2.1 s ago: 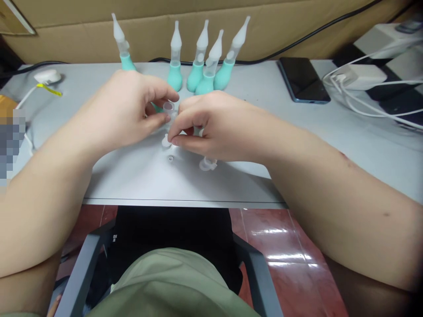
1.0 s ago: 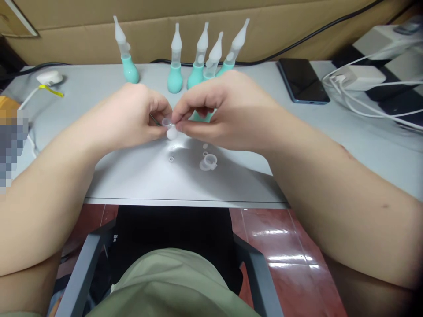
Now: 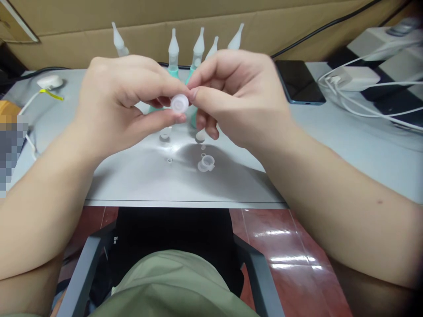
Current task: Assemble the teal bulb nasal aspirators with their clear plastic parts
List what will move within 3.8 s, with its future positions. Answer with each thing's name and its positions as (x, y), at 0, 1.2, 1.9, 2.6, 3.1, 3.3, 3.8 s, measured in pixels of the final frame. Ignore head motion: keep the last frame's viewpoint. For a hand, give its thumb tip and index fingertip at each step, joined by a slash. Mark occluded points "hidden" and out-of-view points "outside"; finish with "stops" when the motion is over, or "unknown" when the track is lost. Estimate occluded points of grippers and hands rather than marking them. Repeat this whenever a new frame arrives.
left hand: (188, 114)/(189, 110) (183, 107)/(161, 122) (189, 112)/(165, 117) (181, 114)/(163, 122) (183, 108)/(165, 118) (183, 111)/(168, 119) (193, 111)/(166, 125)
right hand: (187, 95)/(195, 93) (183, 102)/(187, 116) (178, 103)/(183, 105) (181, 112)/(184, 109) (176, 105)/(182, 100) (177, 110)/(181, 102) (182, 112)/(183, 106)

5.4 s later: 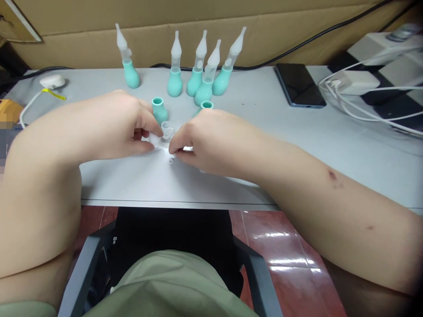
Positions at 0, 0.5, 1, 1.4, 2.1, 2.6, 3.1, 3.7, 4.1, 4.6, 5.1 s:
clear plastic collar: (208, 164) (208, 164) (208, 164) (208, 164) (208, 164) (208, 164) (208, 164) (208, 164) (208, 164) (203, 141) (195, 127)
tiny clear tube: (168, 151) (166, 153) (165, 155) (164, 158) stops
right hand: (188, 149)/(180, 160) (182, 151)/(177, 166) (182, 152)/(176, 163) (183, 148)/(176, 163) (221, 60)/(203, 69) (197, 98)/(188, 77) (217, 75)/(203, 84) (211, 92)/(200, 96) (216, 166)/(197, 154) (207, 146)/(199, 141) (206, 137)/(212, 126)

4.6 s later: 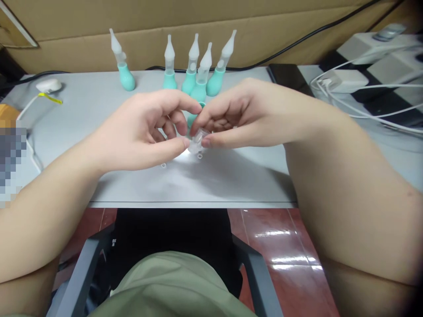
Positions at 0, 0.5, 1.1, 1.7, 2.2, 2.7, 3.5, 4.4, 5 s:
clear plastic collar: (197, 142) (189, 128) (188, 131) (190, 119) (190, 114) (191, 114) (191, 113) (192, 113) (190, 116)
tiny translucent valve ring: (200, 156) (200, 156) (197, 156) (197, 120) (195, 117) (196, 118) (197, 118) (197, 119) hidden
left hand: (187, 147)/(202, 121) (192, 145)/(204, 111) (194, 146)/(200, 126) (207, 135)/(205, 119) (206, 130)/(204, 112) (211, 131)/(200, 114) (198, 125)/(197, 110) (200, 127)/(195, 118) (196, 132)/(199, 121)
right hand: (201, 146)/(194, 142) (200, 138)/(205, 126) (208, 154)/(201, 165) (194, 124)/(198, 123) (190, 120)/(197, 118) (183, 127)/(198, 118) (186, 128)/(204, 105) (188, 131)/(193, 111) (188, 131)/(194, 118)

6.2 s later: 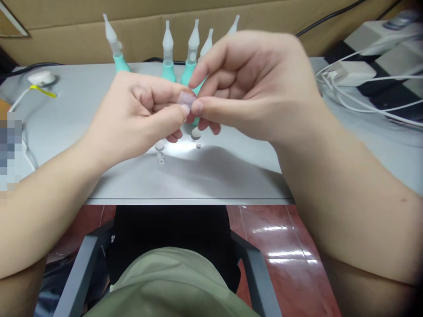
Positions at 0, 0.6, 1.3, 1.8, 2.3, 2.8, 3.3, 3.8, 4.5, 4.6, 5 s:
clear plastic collar: (186, 101) (182, 109) (187, 112) (185, 112) (185, 116) (189, 116) (188, 107) (189, 104) (189, 101) stops
tiny clear tube: (198, 144) hidden hidden (213, 102) (213, 101) (212, 105) (205, 105) (204, 100) stops
tiny translucent valve ring: hidden hidden hidden hidden (179, 112) (182, 111) (177, 103) (177, 99) (181, 94) stops
left hand: (188, 112)/(193, 124) (183, 111)/(197, 109) (198, 122)/(199, 106) (204, 129)/(201, 106) (194, 127)/(200, 104) (197, 126)/(202, 108) (192, 121)/(202, 100) (196, 116)/(198, 92) (201, 116)/(196, 90) (194, 111)/(192, 90) (192, 112)/(189, 96)

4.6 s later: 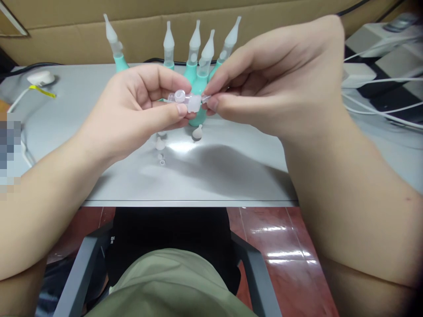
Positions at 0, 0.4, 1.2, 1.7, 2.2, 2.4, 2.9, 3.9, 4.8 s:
clear plastic collar: (189, 102) (192, 101) (189, 143) (190, 146) stops
white cone nozzle tip: (197, 133) (197, 133) (197, 133) (197, 134) (198, 136) (201, 120) (197, 87) (192, 96) (189, 97)
tiny clear tube: (206, 100) (206, 100) (214, 104) (218, 96) (217, 94) (216, 92) (209, 82) (199, 94) hidden
left hand: (195, 113)/(193, 92) (193, 114)/(190, 97) (186, 147)/(197, 142) unknown
right hand: (203, 98)/(208, 98) (191, 105)/(210, 101) (225, 105)/(214, 105) (227, 98)/(215, 96) (224, 96)/(214, 92) (214, 96)/(213, 86) (173, 93)/(192, 76) (184, 94)/(190, 84) (152, 81)/(163, 59)

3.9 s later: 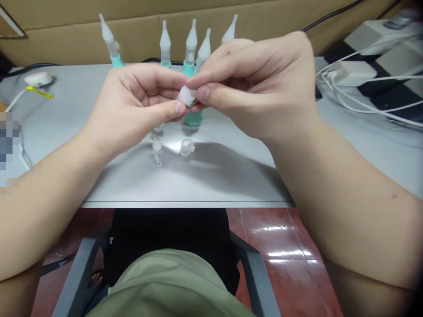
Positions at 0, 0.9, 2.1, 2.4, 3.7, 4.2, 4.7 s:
white cone nozzle tip: (186, 96) (184, 97) (183, 96) (182, 96) (185, 98) (187, 101) (191, 111)
tiny clear tube: (194, 93) hidden hidden hidden hidden hidden (198, 110)
left hand: (189, 109)/(196, 91) (181, 140)/(186, 88) (185, 135)/(188, 90) (193, 133)/(187, 90) (193, 132)/(195, 86) (192, 125)/(191, 95) (193, 116)/(191, 118)
right hand: (180, 94)/(186, 83) (146, 81)/(158, 59) (193, 94)/(182, 94) (177, 104)/(192, 94) (191, 95)/(195, 93) (147, 84)/(174, 63) (188, 121)/(204, 103)

